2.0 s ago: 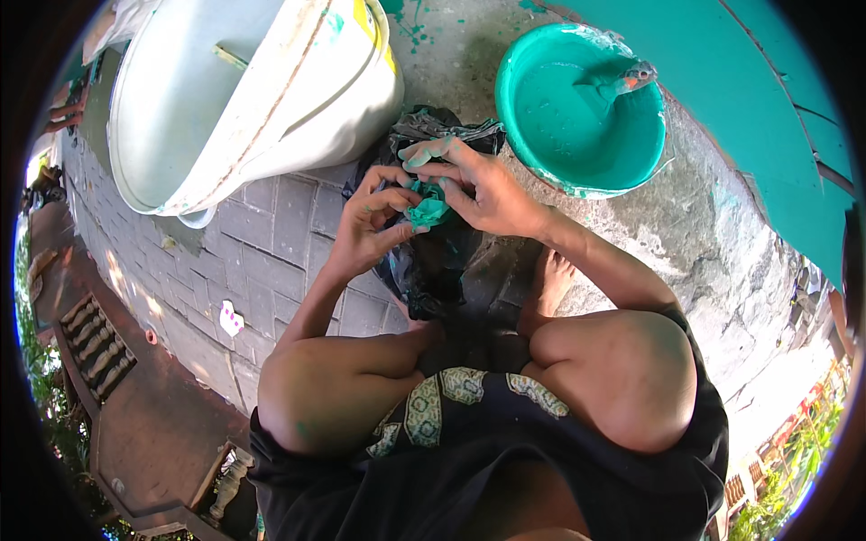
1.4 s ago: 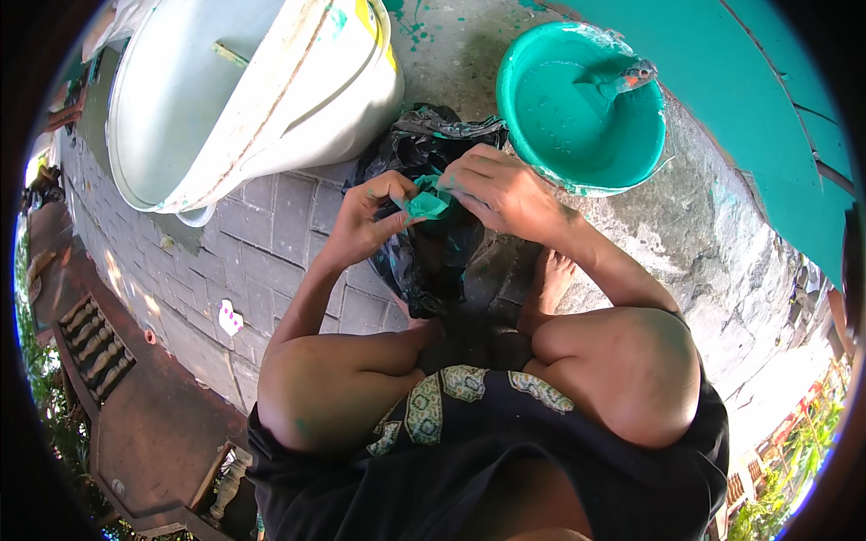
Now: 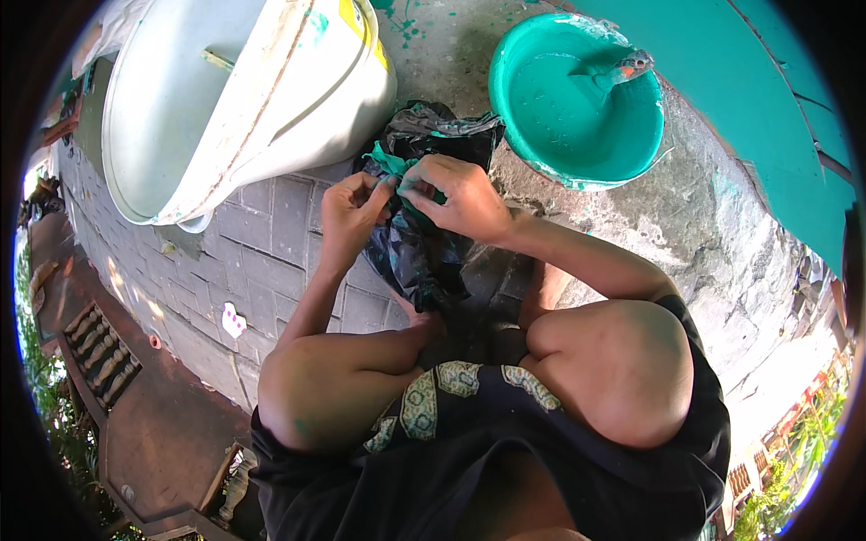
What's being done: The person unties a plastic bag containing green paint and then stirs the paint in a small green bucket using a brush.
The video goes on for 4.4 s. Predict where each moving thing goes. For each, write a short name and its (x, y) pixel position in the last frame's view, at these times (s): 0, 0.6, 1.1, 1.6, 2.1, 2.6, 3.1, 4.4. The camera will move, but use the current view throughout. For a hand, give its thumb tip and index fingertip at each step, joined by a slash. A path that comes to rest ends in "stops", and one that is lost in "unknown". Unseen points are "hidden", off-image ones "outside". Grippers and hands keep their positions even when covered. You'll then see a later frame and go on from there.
small plastic bag of green paint: (410, 189) (405, 201) (408, 192) (419, 198) (417, 193) (419, 194) (421, 193) (430, 193)
left hand: (391, 186)/(384, 197) (396, 208)/(393, 200) (397, 202)/(394, 187) (399, 193)/(400, 184) (398, 189)/(392, 184) (394, 192)/(395, 194) (391, 186)/(396, 188) (405, 196)/(401, 201)
right hand: (406, 194)/(409, 180) (406, 193)/(391, 179) (412, 201)/(414, 165) (424, 189)/(413, 174) (420, 194)/(421, 182) (422, 186)/(420, 172) (416, 164)/(404, 152) (436, 172)/(442, 157)

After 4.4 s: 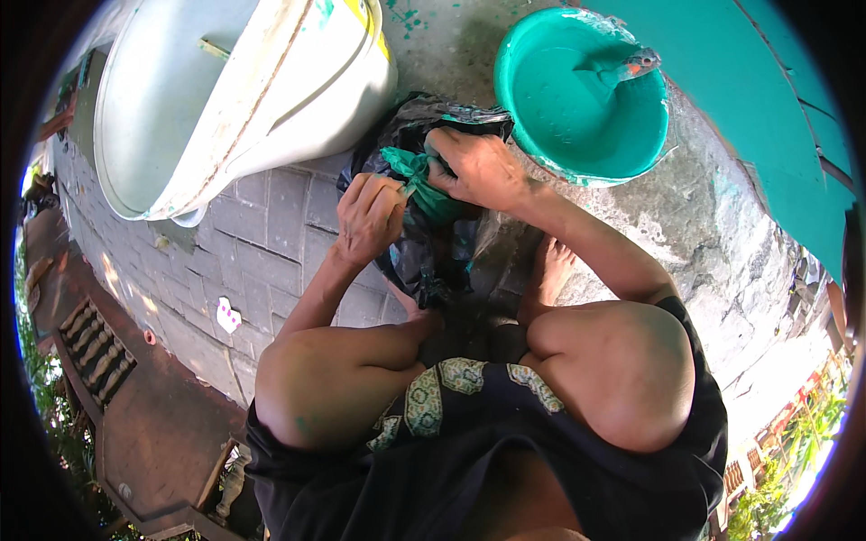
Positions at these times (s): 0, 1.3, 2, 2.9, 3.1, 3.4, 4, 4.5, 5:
right hand: (432, 166)/(439, 150) (422, 180)/(402, 166) (415, 183)/(411, 170) (415, 187)/(411, 171) (411, 182)/(407, 166) (411, 178)/(411, 160) (420, 173)/(411, 160) (432, 179)/(417, 165) (439, 181)/(422, 168)

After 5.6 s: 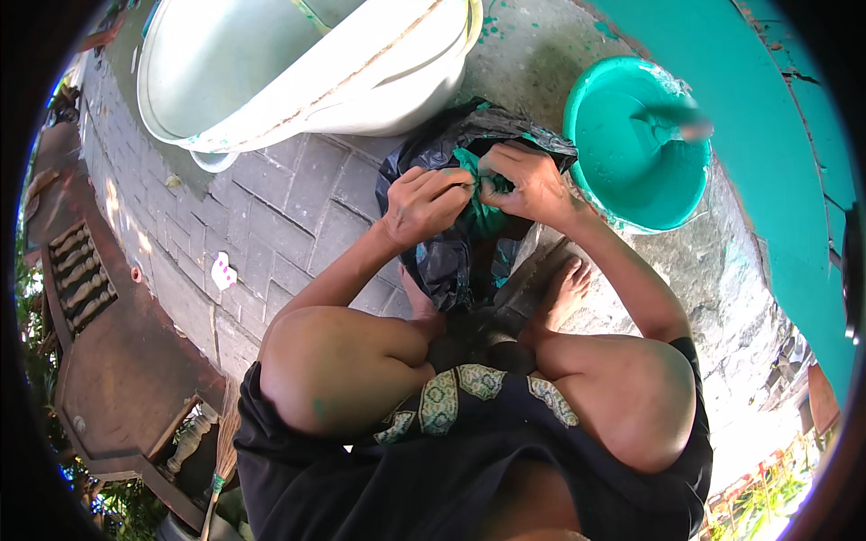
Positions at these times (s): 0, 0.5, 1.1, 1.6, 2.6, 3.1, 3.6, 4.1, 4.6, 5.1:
left hand: (462, 189)/(457, 199) (462, 193)/(456, 198) (460, 205)/(457, 209) (449, 200)/(453, 198) (462, 213)/(469, 200) (463, 198)/(468, 185) (463, 197)/(461, 186) (461, 197)/(460, 188) (463, 197)/(468, 189) (468, 199)/(472, 187)
right hand: (487, 183)/(486, 169) (486, 188)/(483, 168) (485, 185)/(489, 179) (485, 184)/(483, 176) (473, 187)/(469, 176) (483, 192)/(479, 168) (483, 190)/(481, 180) (482, 177)/(485, 173) (488, 193)/(491, 184) (482, 198)/(482, 189)

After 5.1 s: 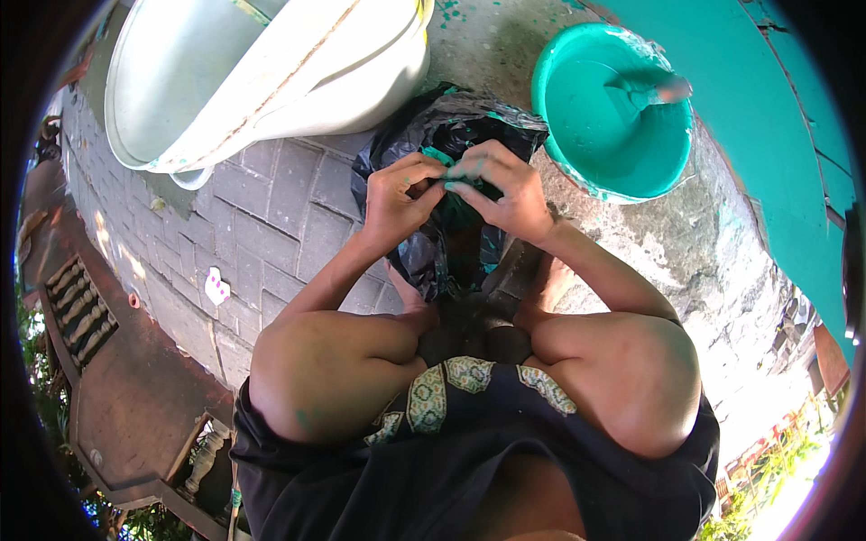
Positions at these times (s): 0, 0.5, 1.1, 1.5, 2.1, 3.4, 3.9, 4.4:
left hand: (444, 185)/(447, 171) (439, 185)/(434, 177) (440, 180)/(434, 173) (433, 183)/(427, 180) (430, 185)/(426, 185) (422, 186)/(426, 189) stops

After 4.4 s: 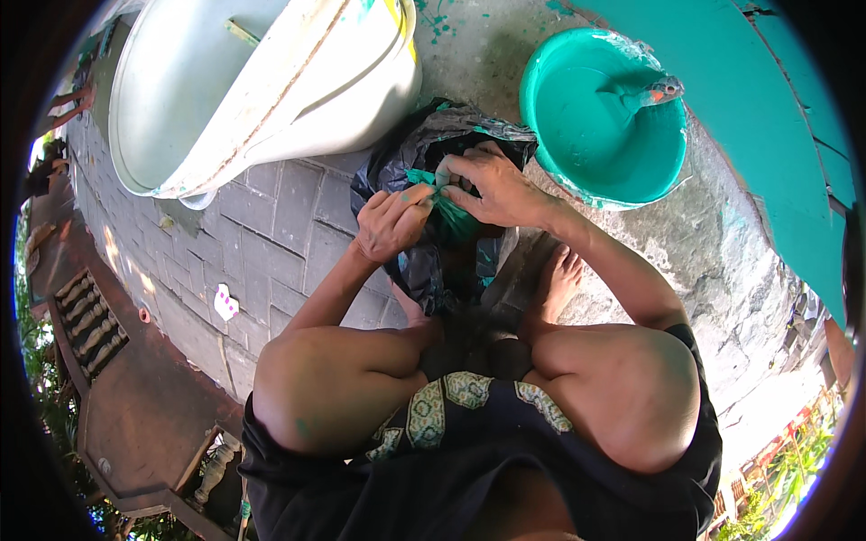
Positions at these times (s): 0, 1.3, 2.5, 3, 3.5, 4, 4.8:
small plastic bag of green paint: (448, 211) (458, 194) (404, 241) (318, 236) (332, 223) stops
black plastic bag: (440, 231) (441, 213) (406, 226) (337, 232) (352, 232) stops
paintbrush: (644, 96) (644, 96) (644, 96) (644, 96) (658, 94) (642, 116) (606, 154)
left hand: (424, 205)/(423, 205) (413, 206)/(371, 177) (343, 257)/(350, 249) (292, 262)/(296, 252) (218, 295)/(198, 289) (415, 368)/(406, 326) (442, 390)/(447, 333)
right hand: (447, 196)/(445, 181) (458, 227)/(468, 164) (421, 253)/(415, 198) (342, 231)/(332, 200) (663, 105)/(665, 79) (636, 123)/(645, 98) (611, 165)/(604, 140)

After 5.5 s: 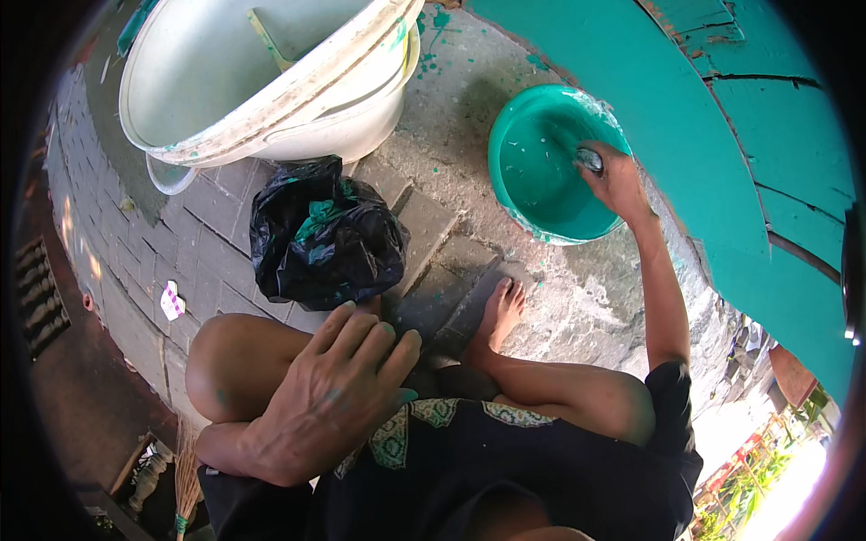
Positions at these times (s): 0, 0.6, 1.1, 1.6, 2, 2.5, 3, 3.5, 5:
paintbrush: (580, 156) (552, 192) (559, 191) (567, 158) (587, 152) (568, 170) (555, 199) (562, 162) (562, 173)
right hand: (579, 168)/(580, 144) (554, 206)/(548, 181) (566, 203)/(557, 180) (570, 166)/(565, 144) (583, 160)/(584, 140) (567, 181)/(565, 161) (559, 211)/(554, 189) (566, 174)/(561, 152) (568, 186)/(559, 167)

